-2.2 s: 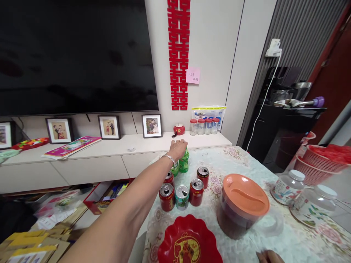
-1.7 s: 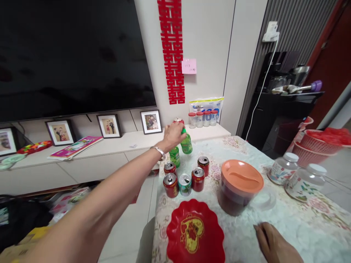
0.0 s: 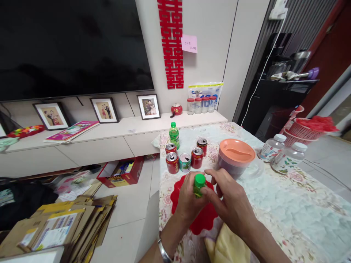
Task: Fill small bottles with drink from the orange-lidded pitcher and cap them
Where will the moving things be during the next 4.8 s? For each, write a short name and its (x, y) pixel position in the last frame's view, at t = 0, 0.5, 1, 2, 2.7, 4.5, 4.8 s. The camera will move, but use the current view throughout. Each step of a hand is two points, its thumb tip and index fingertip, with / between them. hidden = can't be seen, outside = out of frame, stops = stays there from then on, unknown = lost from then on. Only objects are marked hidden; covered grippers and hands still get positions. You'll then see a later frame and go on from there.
green bottle cap: (200, 179) (209, 178) (207, 246) (239, 205) (241, 204) hidden hidden
orange-lidded pitcher: (234, 159) (234, 159) (234, 159) (234, 159) (234, 159) (254, 194) (247, 197)
left hand: (206, 189)/(204, 178) (205, 190)/(204, 180) (206, 189)/(203, 178) (206, 189)/(203, 177) (204, 189)/(203, 177) (209, 198)/(202, 178) (212, 197)/(203, 179)
right hand: (205, 185)/(204, 176) (211, 170)/(209, 178) (224, 197)/(223, 206) (239, 211)/(239, 217) (255, 171)/(258, 178) (290, 186)/(290, 194) (277, 191)/(277, 191)

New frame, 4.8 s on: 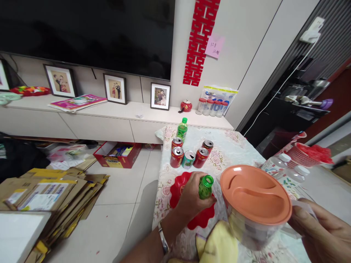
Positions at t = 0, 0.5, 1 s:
orange-lidded pitcher: (254, 206) (248, 204) (247, 204)
right hand: (287, 207)/(284, 207) (278, 202)/(277, 199) (277, 197)/(282, 197)

